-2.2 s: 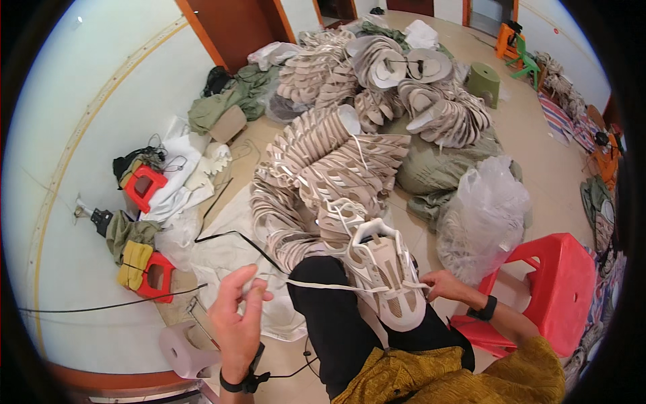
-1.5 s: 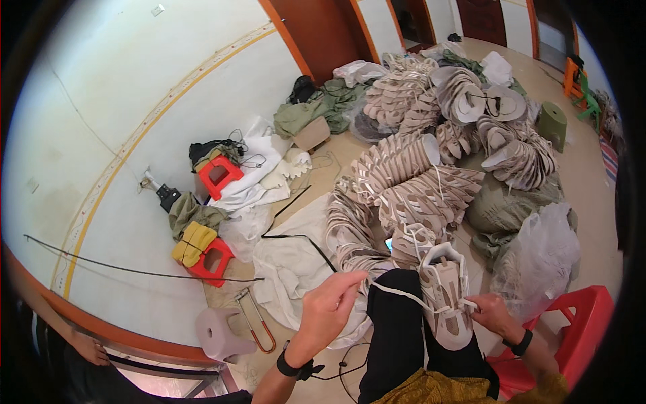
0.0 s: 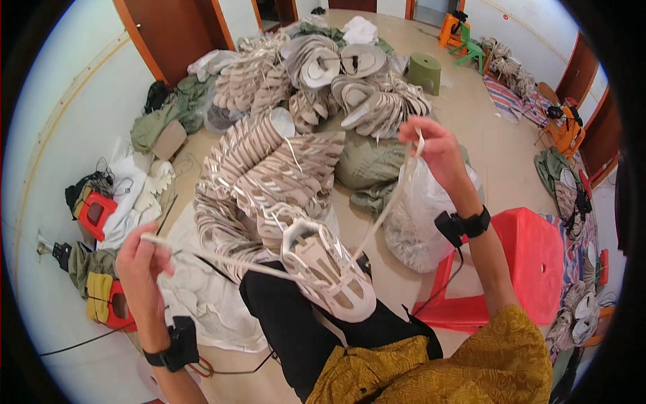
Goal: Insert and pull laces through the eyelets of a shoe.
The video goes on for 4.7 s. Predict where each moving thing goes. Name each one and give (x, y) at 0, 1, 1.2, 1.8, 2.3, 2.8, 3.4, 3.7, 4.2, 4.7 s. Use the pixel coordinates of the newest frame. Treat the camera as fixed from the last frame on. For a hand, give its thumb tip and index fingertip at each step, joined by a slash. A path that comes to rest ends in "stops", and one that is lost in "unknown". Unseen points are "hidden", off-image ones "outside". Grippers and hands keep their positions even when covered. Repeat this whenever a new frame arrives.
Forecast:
beige sneaker upper: (326, 270) (326, 270) (326, 270) (320, 256) (336, 257) (348, 250) (347, 250) (352, 249) stops
white flat shoelace: (318, 284) (317, 216) (285, 268) (237, 279) (288, 297) (302, 294) (302, 296) (307, 297) stops
laced beige sneaker: (280, 224) (280, 224) (280, 224) (280, 224) (280, 224) (280, 224) (290, 222) (279, 236) (275, 243) (268, 247)
left hand: (151, 241)/(156, 228) (297, 254)/(329, 232) (245, 264)/(260, 255) (135, 277)/(149, 268) (231, 303)/(224, 302) (280, 260)/(262, 249) (291, 238)/(275, 215) (266, 258)/(251, 240) (257, 266)/(245, 247) (252, 275)/(236, 257)
right hand: (424, 144)/(411, 120) (310, 210)/(267, 154) (324, 215)/(286, 136) (320, 308)/(291, 291) (337, 295)/(322, 288) (350, 289)/(339, 284) (347, 289)/(338, 282) (353, 288)/(345, 281) stops

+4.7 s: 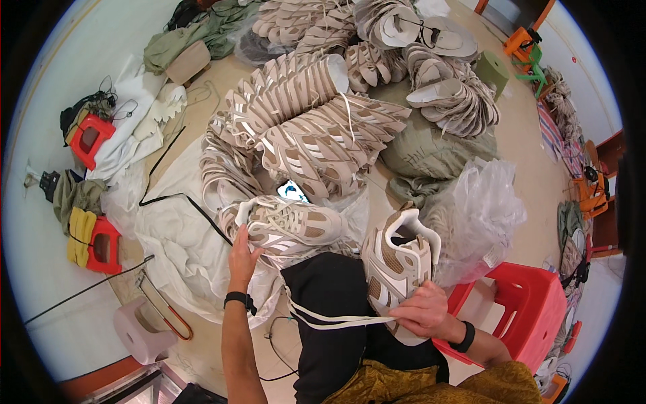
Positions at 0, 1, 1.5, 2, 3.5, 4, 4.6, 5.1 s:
beige sneaker upper: (401, 267) (392, 268) (384, 268) (389, 269) (364, 274) (367, 279) (389, 316) (374, 300)
white flat shoelace: (339, 321) (325, 324) (318, 324) (323, 324) (272, 351) (281, 332) (387, 287) (350, 302)
laced beige sneaker: (290, 225) (293, 223) (294, 223) (305, 217) (308, 226) stops
left hand: (260, 250)/(245, 226) (264, 248)/(249, 224) (266, 244)/(251, 223) (291, 239)/(285, 216) (200, 350)/(195, 332) (165, 331)/(159, 285) (372, 328)/(371, 305) (363, 334)/(370, 324)
right hand: (398, 316)/(392, 312) (385, 323)/(379, 320) (372, 326)/(365, 325) (376, 326)/(364, 324) (358, 340)/(345, 334) (348, 344)/(329, 327) (404, 304)/(388, 261) (382, 275)/(369, 252)

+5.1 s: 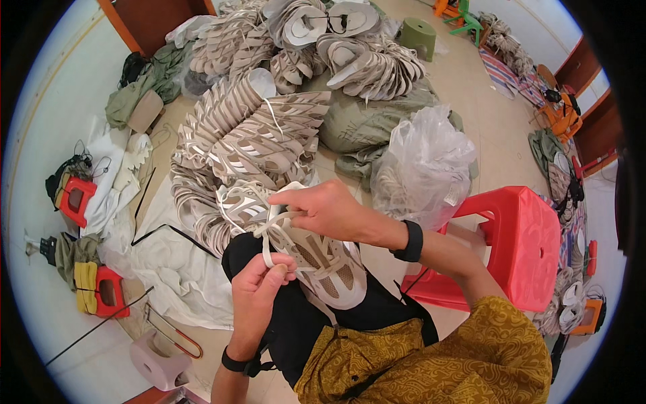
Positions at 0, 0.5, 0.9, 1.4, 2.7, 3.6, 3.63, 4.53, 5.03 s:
beige sneaker upper: (319, 255) (327, 269) (316, 244) stops
white flat shoelace: (266, 240) (321, 187) (322, 231) (288, 261) (368, 214) (392, 200) (394, 197) (334, 247) (322, 260)
left hand: (280, 265)/(288, 257) (296, 198)/(302, 148) (309, 260)/(297, 211) (240, 276)/(241, 263) (263, 288)/(256, 263) (216, 297)/(218, 291) (215, 298)/(215, 292) (163, 302)/(167, 289) (132, 338)/(127, 331)
right hand: (296, 218)/(275, 199) (307, 212)/(287, 223) (315, 255)/(286, 244) (364, 190)/(315, 175) (443, 120)/(441, 104) (459, 116)/(457, 109) (458, 117)/(456, 109) (466, 98)/(463, 100) (479, 108)/(479, 110)

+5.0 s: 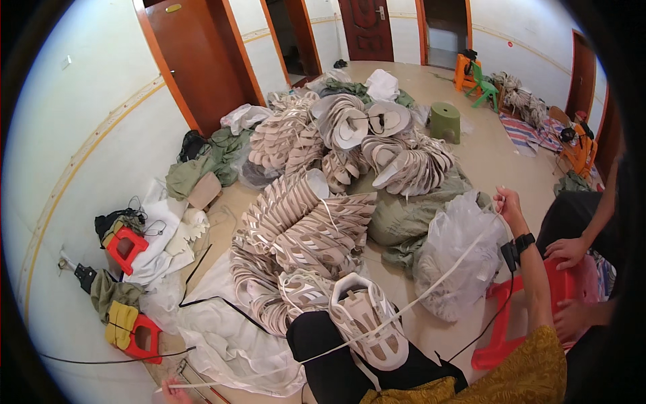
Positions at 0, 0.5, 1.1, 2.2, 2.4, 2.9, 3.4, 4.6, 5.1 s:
white flat shoelace: (373, 331) (389, 319) (368, 332) (370, 332) (370, 332) (356, 341) (341, 350) (364, 339) (359, 339)
left hand: (177, 381)/(172, 374) (183, 362)/(179, 357) (211, 365)/(211, 358) (386, 348)/(384, 345) (386, 348)/(384, 346) (375, 352)/(373, 350) (405, 355)/(403, 350) (355, 363)/(356, 359) (343, 343)/(342, 341)
right hand: (499, 186)/(499, 188) (490, 181)/(488, 182) (440, 232)/(430, 223) (392, 292)/(375, 286) (392, 291)/(374, 283) (391, 306)/(378, 290) (377, 335)/(372, 340) (424, 250)/(413, 232) (376, 329)/(372, 328)

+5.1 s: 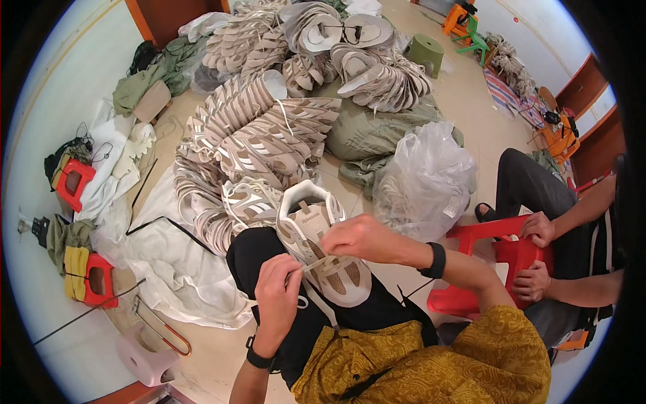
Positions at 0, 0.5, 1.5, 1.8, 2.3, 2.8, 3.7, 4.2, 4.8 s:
left hand: (295, 270)/(294, 267) (307, 269)/(305, 268) (316, 268)/(313, 259) (312, 271)/(314, 260) (310, 273)/(308, 260) (308, 275)/(303, 268) (309, 269)/(303, 279) (315, 268)/(312, 274) (313, 263)/(306, 267)
right hand: (335, 254)/(330, 252) (338, 269)/(335, 267) (332, 268)/(327, 265) (335, 263)/(328, 257) (331, 258)/(327, 251) (323, 262)/(324, 260) (319, 263)/(319, 259) (322, 264)/(324, 262) (326, 265)/(329, 263)

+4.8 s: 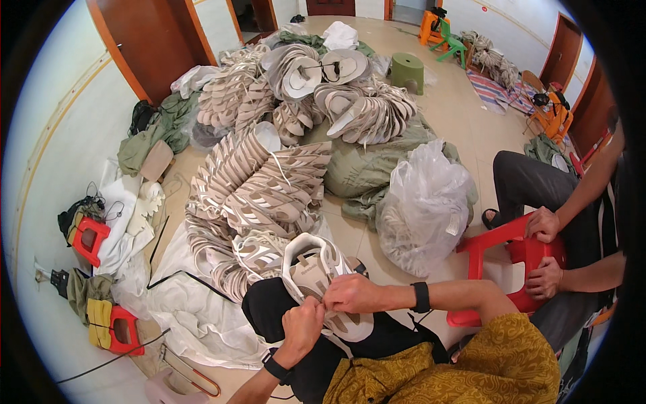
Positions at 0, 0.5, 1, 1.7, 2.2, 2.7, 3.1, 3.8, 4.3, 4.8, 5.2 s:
white flat shoelace: (327, 315) (327, 319) (342, 295) (343, 299) (339, 297) (342, 296) (343, 289) (341, 295) (343, 293) (325, 299) (319, 303)
left hand: (321, 305)/(315, 309) (321, 293)/(315, 297) (329, 289)/(326, 287) (330, 289)/(328, 288) (331, 288)/(329, 286) (335, 286)/(336, 287) (335, 287)/(338, 287) (337, 291)/(336, 288) (341, 295)/(337, 294) (302, 299)/(305, 297) (307, 300)/(307, 296)
right hand: (332, 306)/(335, 304) (335, 314)/(337, 310) (356, 293)/(355, 287) (357, 292)/(357, 291) (355, 291)/(353, 288) (350, 294)/(351, 292) (351, 287)/(340, 281) (349, 289)/(350, 283) (347, 289)/(349, 282) (348, 288)/(343, 277) (335, 311)/(327, 298)

